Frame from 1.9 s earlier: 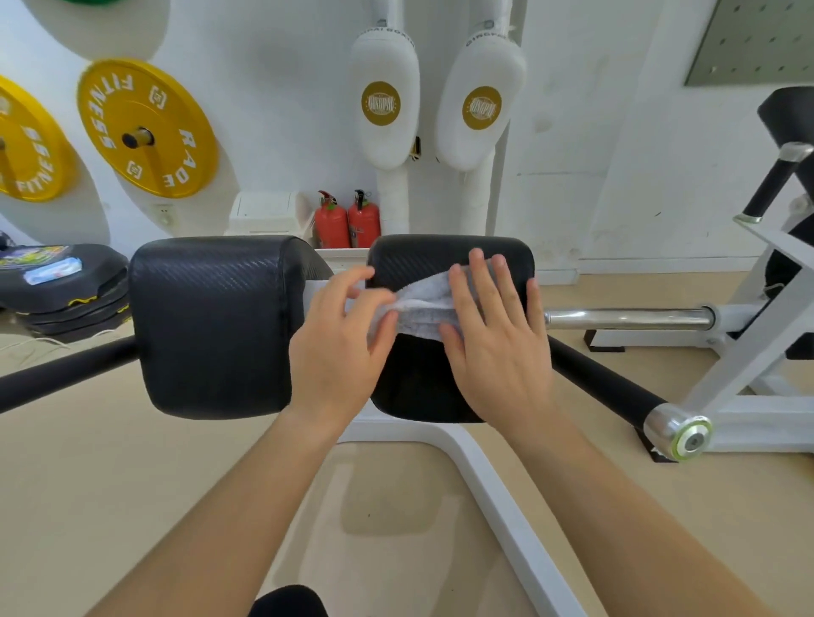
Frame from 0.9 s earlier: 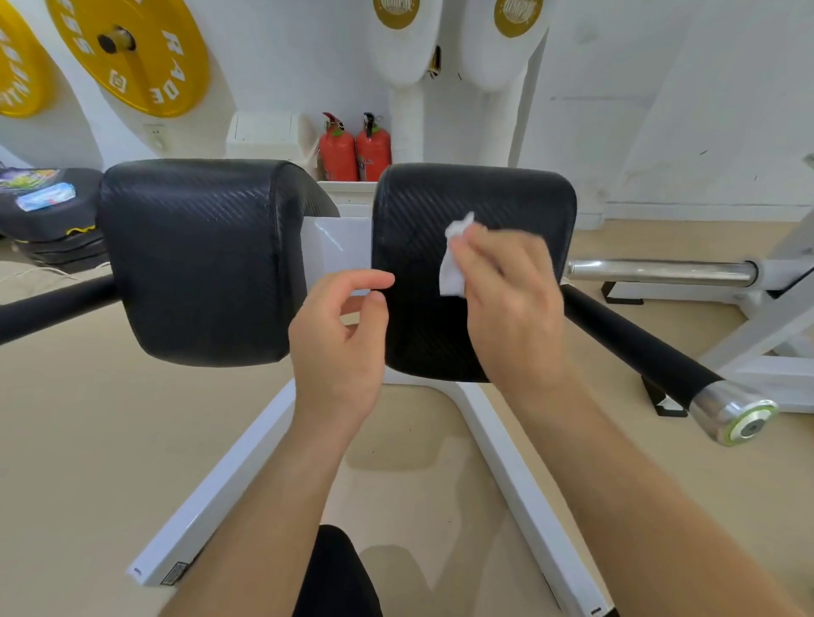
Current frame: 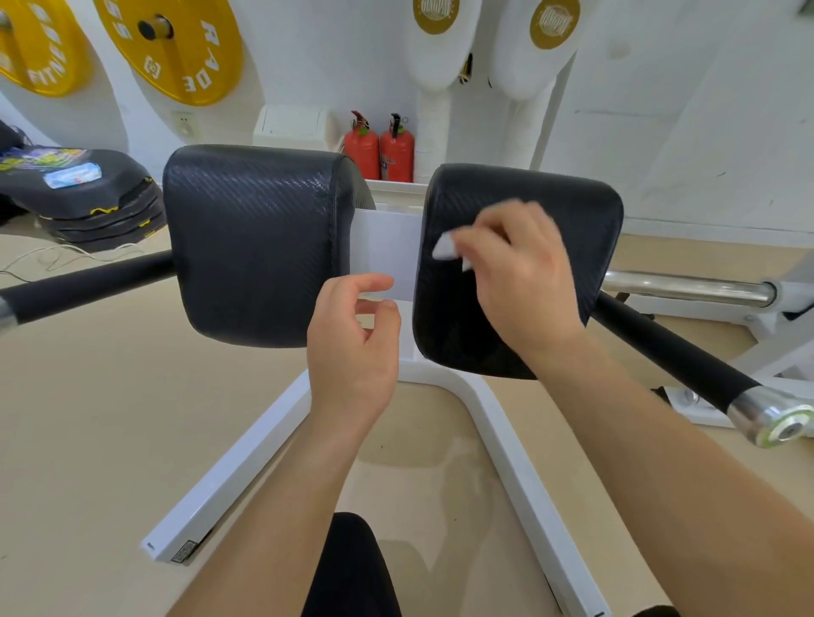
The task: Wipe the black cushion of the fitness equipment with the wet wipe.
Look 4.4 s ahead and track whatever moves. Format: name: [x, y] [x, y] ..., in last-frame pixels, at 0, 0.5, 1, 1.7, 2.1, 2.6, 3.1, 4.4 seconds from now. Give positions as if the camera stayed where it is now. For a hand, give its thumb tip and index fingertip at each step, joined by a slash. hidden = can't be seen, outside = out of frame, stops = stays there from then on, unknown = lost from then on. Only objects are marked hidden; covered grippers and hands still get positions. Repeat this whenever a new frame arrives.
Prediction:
white wet wipe: [449, 248] [447, 361] [503, 370] [563, 315] [519, 363] [459, 295] [434, 146] hidden
left hand: [381, 301]/[389, 279] [376, 319]/[376, 296] [440, 308]/[442, 286] [479, 312]/[484, 291] [470, 321]/[481, 295] [442, 281]/[443, 278] [336, 91]/[338, 114] [278, 186]/[294, 162]
right hand: [473, 239]/[467, 240] [462, 358]/[453, 358] [513, 381]/[505, 369] [578, 319]/[575, 315] [527, 369]/[524, 364] [479, 304]/[468, 290] [531, 140]/[501, 174] [340, 240]/[372, 230]

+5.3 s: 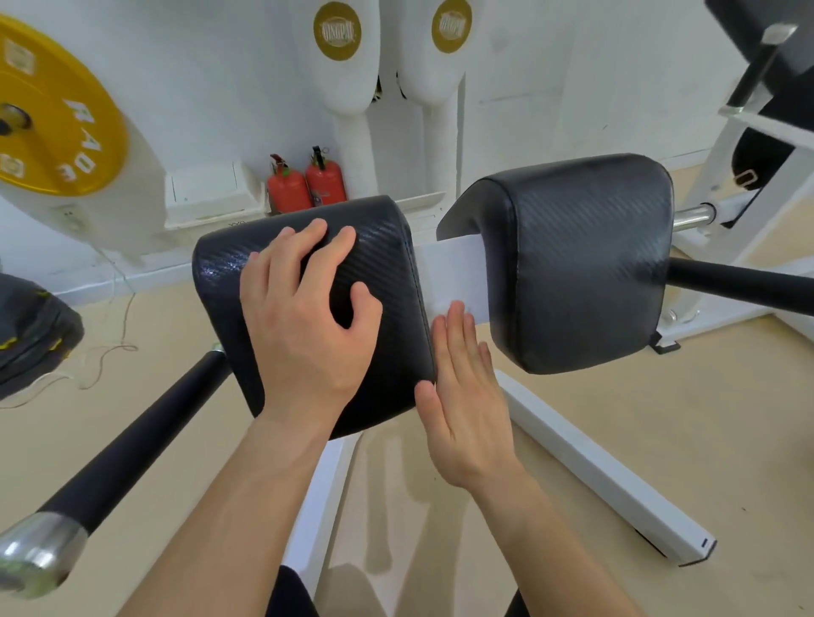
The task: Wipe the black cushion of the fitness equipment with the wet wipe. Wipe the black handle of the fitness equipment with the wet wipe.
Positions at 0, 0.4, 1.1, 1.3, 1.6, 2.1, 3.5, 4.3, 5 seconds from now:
white wet wipe: hidden hidden hidden hidden hidden [442, 311] outside [91, 466] [9, 459]
left hand: [354, 279]/[340, 229] [353, 277]/[340, 229] [350, 279]/[339, 229] [351, 279]/[340, 230] [350, 282]/[341, 231] [318, 287]/[312, 236] outside [101, 440]/[84, 446] outside/[16, 440]
right hand: [425, 372]/[441, 315] [433, 372]/[462, 320] [407, 315]/[439, 255] [422, 322]/[454, 267] [414, 345]/[440, 291] [437, 303]/[424, 298] outside [127, 448]/[113, 443] [39, 471]/[5, 444]

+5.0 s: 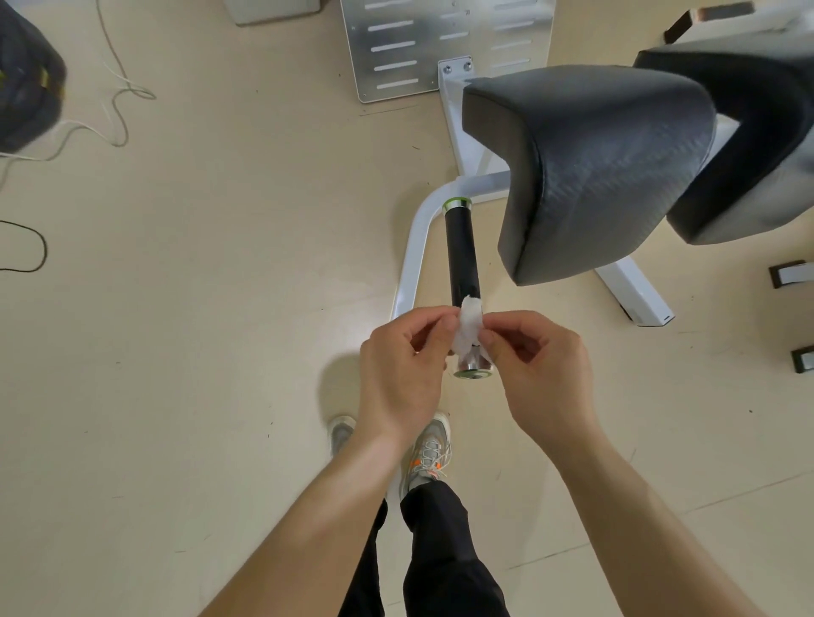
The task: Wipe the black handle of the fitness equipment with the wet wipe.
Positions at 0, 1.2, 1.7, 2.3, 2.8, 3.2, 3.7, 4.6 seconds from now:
white wet wipe: [469, 326] [462, 267] [463, 277] [461, 241] [453, 215] [457, 313] [477, 304] [468, 262]
left hand: [446, 318]/[463, 314] [458, 255]/[463, 258] [465, 268]/[461, 273] [467, 234]/[454, 250] [445, 211]/[442, 216] [450, 323]/[455, 328] [461, 306]/[469, 296] [413, 298]/[425, 291]
right hand: [485, 332]/[476, 321] [506, 308]/[487, 297] [502, 305]/[484, 296] [499, 307]/[481, 296] [501, 304]/[485, 294] [496, 311]/[482, 301] [485, 316]/[473, 289] [480, 254]/[468, 256]

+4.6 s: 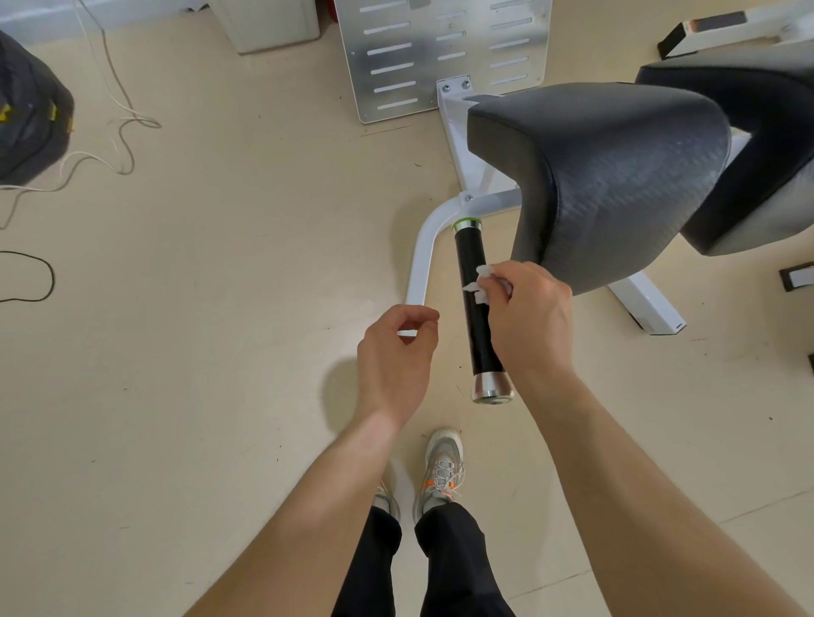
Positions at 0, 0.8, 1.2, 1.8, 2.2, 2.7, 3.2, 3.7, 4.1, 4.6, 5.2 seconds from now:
white wet wipe: [482, 284] [489, 309] [486, 312] [475, 242] [479, 255] [466, 255] [482, 296] [522, 399] [504, 381] [600, 460] outside
left hand: [427, 322]/[439, 315] [447, 302]/[454, 292] [428, 310]/[443, 303] [421, 305]/[437, 298] [421, 314]/[438, 309] [416, 313]/[431, 306] [416, 329]/[433, 324] [463, 372]/[480, 366] [466, 378]/[479, 372] [583, 449]/[592, 425] outside
right hand: [494, 275]/[482, 277] [504, 314]/[493, 306] [490, 354]/[463, 328] [453, 273]/[476, 232] [464, 296]/[474, 253] [445, 300]/[465, 246] [470, 362]/[479, 291] [518, 452]/[511, 386] [509, 423]/[498, 384] [645, 480]/[591, 460] outside

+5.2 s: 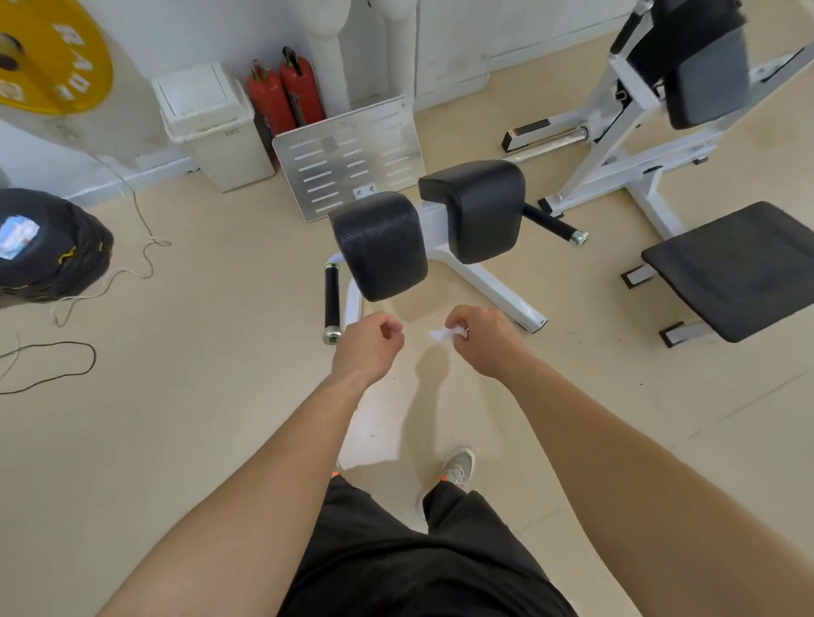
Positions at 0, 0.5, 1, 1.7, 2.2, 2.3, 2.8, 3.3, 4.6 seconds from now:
white wet wipe: [446, 333] [565, 297] [594, 203] [576, 177] [569, 221] [569, 225] [558, 222] [565, 223] [542, 213]
left hand: [397, 329]/[400, 328] [501, 288]/[499, 289] [544, 202]/[543, 204] [551, 183]/[549, 190] [559, 224]/[559, 221] [564, 224]/[565, 227] [551, 224]/[553, 223] [566, 226]/[564, 224] [541, 229]/[547, 221]
right hand: [463, 330]/[450, 327] [584, 293]/[565, 291] [607, 197]/[591, 198] [584, 168]/[571, 177] [573, 222]/[563, 221] [577, 226]/[570, 227] [561, 222]/[562, 219] [571, 227]/[570, 225] [557, 216]/[546, 217]

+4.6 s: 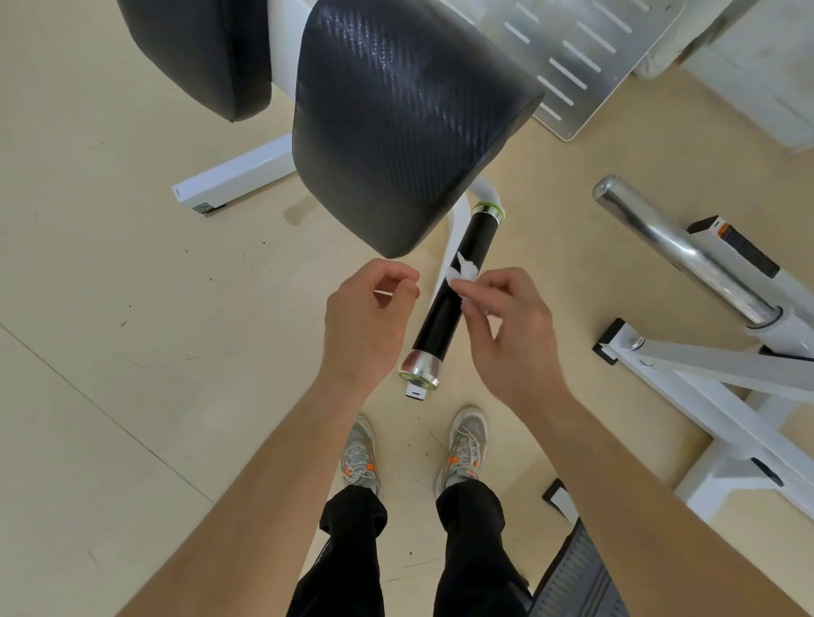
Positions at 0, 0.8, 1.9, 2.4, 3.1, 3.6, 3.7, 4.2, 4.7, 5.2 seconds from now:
white wet wipe: [463, 270] [468, 230] [420, 302] [425, 333] [421, 328] [463, 256] [452, 257] [451, 275] [483, 236] [485, 224]
left hand: [409, 277]/[423, 277] [421, 263]/[434, 265] [431, 300]/[426, 295] [417, 329]/[428, 316] [418, 336]/[424, 321] [460, 250]/[462, 247] [458, 255]/[458, 250] [439, 301]/[451, 292] [497, 257]/[499, 245] [492, 246]/[476, 277]
right hand: [474, 304]/[459, 281] [486, 241]/[471, 238] [457, 324]/[442, 296] [497, 326]/[474, 303] [487, 325]/[470, 305] [521, 320]/[506, 297] [523, 318]/[509, 295] [526, 331]/[506, 313] [524, 318]/[505, 297] [529, 319]/[512, 299]

